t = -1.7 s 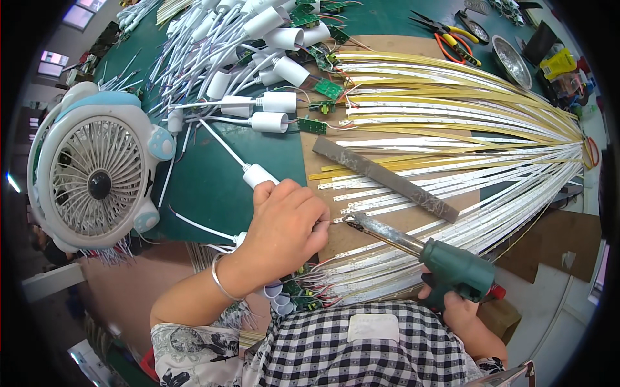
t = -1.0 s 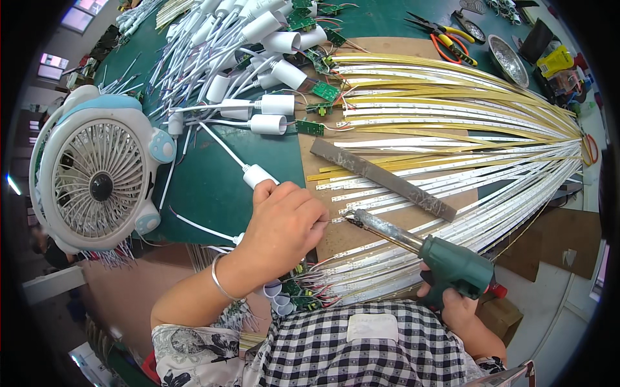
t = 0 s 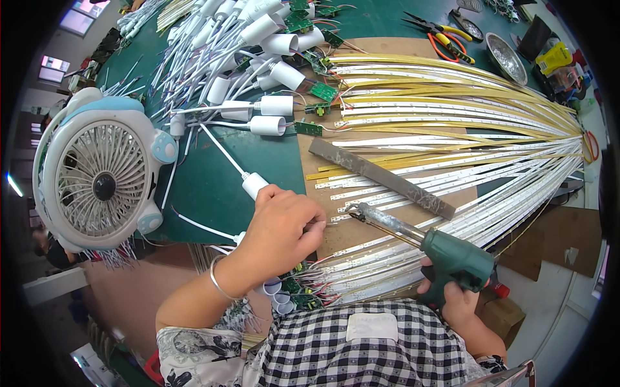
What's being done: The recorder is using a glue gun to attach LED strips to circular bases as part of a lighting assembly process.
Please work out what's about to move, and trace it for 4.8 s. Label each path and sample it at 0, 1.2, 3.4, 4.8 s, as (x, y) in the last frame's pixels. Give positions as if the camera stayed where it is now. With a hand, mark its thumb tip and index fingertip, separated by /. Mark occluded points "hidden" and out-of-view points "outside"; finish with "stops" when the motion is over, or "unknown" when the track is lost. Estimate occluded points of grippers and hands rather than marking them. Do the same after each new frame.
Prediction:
green soldering gun: (448, 255) (444, 259) (429, 271) (431, 271)
right hand: (447, 285)/(439, 246) (439, 289)/(433, 249) (413, 296)/(410, 279) (415, 295)/(412, 281)

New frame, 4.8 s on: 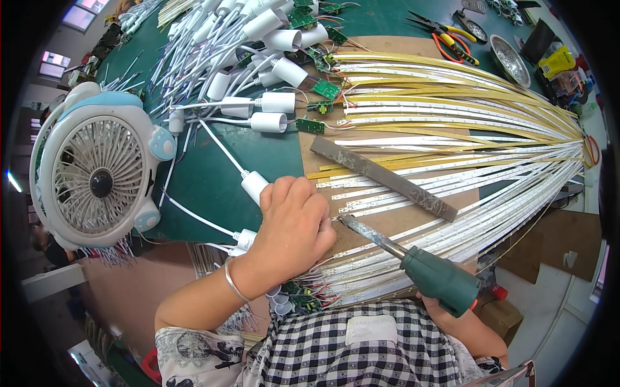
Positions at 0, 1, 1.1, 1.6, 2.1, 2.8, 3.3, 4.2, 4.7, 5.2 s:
green soldering gun: (431, 273) (445, 268) (447, 266) (460, 262) (468, 251) (460, 253) (457, 257) (434, 264) stops
white lamp end cap with cord and circuit board: (269, 122) (269, 122) (269, 122) (269, 122) (258, 122) (264, 175) stops
left hand: (321, 224)/(321, 216) (320, 224)/(320, 217) (321, 223)/(320, 217) (320, 218)/(316, 213) (334, 132)/(333, 122) (326, 222)/(323, 216) stops
right hand: (415, 297)/(413, 283) (422, 293)/(421, 280) (426, 291)/(423, 277) (443, 291)/(443, 254) (455, 283)/(454, 245) (442, 288)/(444, 246) (441, 287)/(439, 250) (415, 292)/(417, 274) stops

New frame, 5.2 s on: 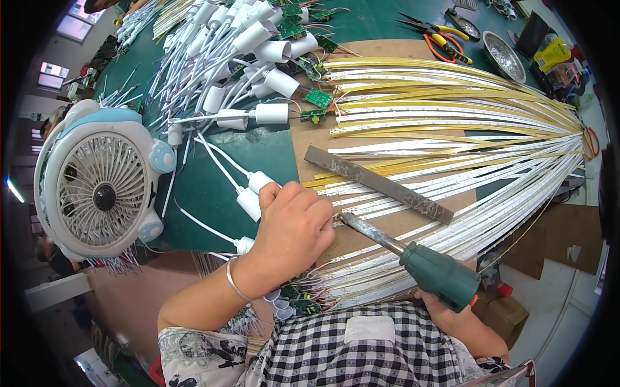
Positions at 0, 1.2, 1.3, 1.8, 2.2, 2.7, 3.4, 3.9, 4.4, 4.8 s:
green soldering gun: (430, 269) (442, 263) (443, 263) (439, 266) (439, 264) (443, 261) (443, 262) (438, 265) stops
left hand: (323, 224)/(321, 221) (322, 222)/(320, 222) (322, 222)/(321, 222) (323, 226)/(329, 219) (323, 221)/(330, 216) (325, 216)/(331, 214) (326, 214)/(335, 213) stops
right hand: (413, 297)/(415, 278) (426, 293)/(430, 258) (429, 292)/(429, 258) (419, 295)/(422, 274) (419, 293)/(421, 274) (428, 289)/(429, 260) (428, 291)/(431, 257) (418, 293)/(421, 275) stops

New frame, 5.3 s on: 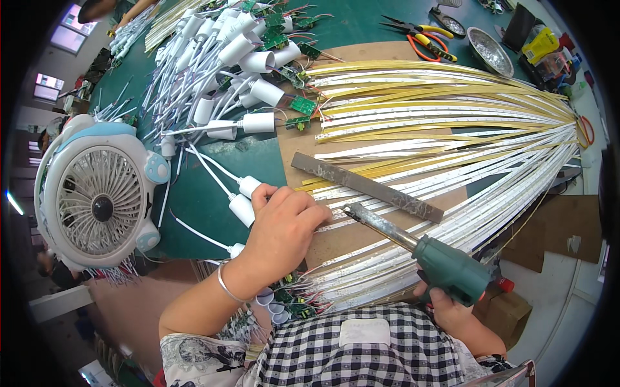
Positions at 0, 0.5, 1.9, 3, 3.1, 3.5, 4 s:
green soldering gun: (442, 262) (444, 265) (457, 249) (461, 248) (459, 248) (450, 243) (447, 253)
white lamp end cap with cord and circuit board: (252, 188) (250, 201) hidden hidden hidden hidden hidden
white lamp end cap with cord and circuit board: (258, 123) (258, 123) (258, 123) (224, 187) (228, 186) (240, 189) (247, 188)
left hand: (310, 221)/(327, 218) (304, 239)/(316, 237) (262, 243)/(256, 236) (290, 217)/(287, 208) (290, 218)/(286, 212) (303, 227)/(302, 224) (315, 221)/(315, 218)
right hand: (426, 292)/(424, 261) (429, 293)/(427, 264) (446, 281)/(444, 242) (451, 280)/(448, 241) (449, 279)/(447, 240) (439, 277)/(439, 240) (434, 284)/(437, 244)

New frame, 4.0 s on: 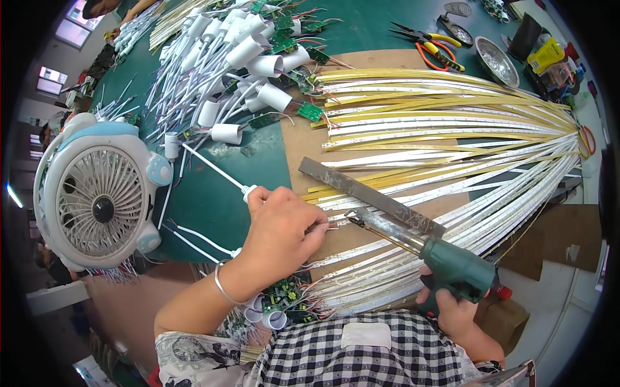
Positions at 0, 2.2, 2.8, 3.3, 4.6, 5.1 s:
green soldering gun: (449, 263) (433, 273) (442, 271) (444, 272) (445, 274) (433, 273)
right hand: (436, 293)/(440, 253) (417, 300)/(423, 269) (428, 300)/(426, 269) (431, 300)/(432, 267) (425, 299)/(428, 278) (416, 303)/(418, 283)

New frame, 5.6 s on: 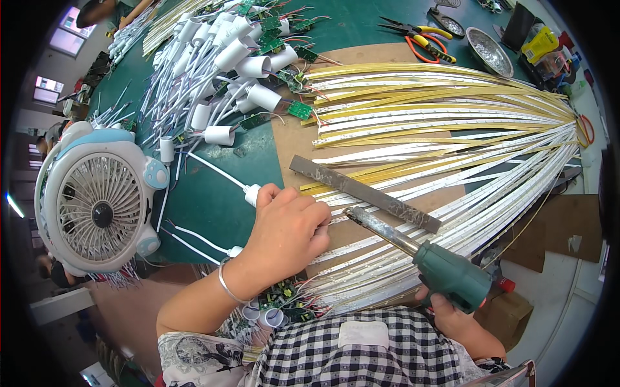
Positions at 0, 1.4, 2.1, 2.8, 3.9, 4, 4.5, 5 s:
green soldering gun: (443, 268) (453, 261) (451, 256) (453, 258) (428, 257) (427, 258) (421, 259) (433, 258)
white lamp end cap with cord and circuit board: (253, 195) (239, 243) (246, 246) hidden hidden hidden hidden hidden
white lamp end cap with cord and circuit board: (219, 135) (219, 135) (206, 180) (220, 189) (237, 202) stops
left hand: (320, 228)/(321, 224) (289, 259)/(288, 252) (233, 199)/(236, 179) (284, 215)/(285, 209) (304, 225)/(308, 220) stops
right hand: (424, 293)/(421, 279) (438, 294)/(440, 257) (439, 288)/(440, 250) (437, 288)/(440, 250) (415, 292)/(416, 259) (414, 291)/(416, 260) (408, 290)/(408, 271) (417, 292)/(419, 255)

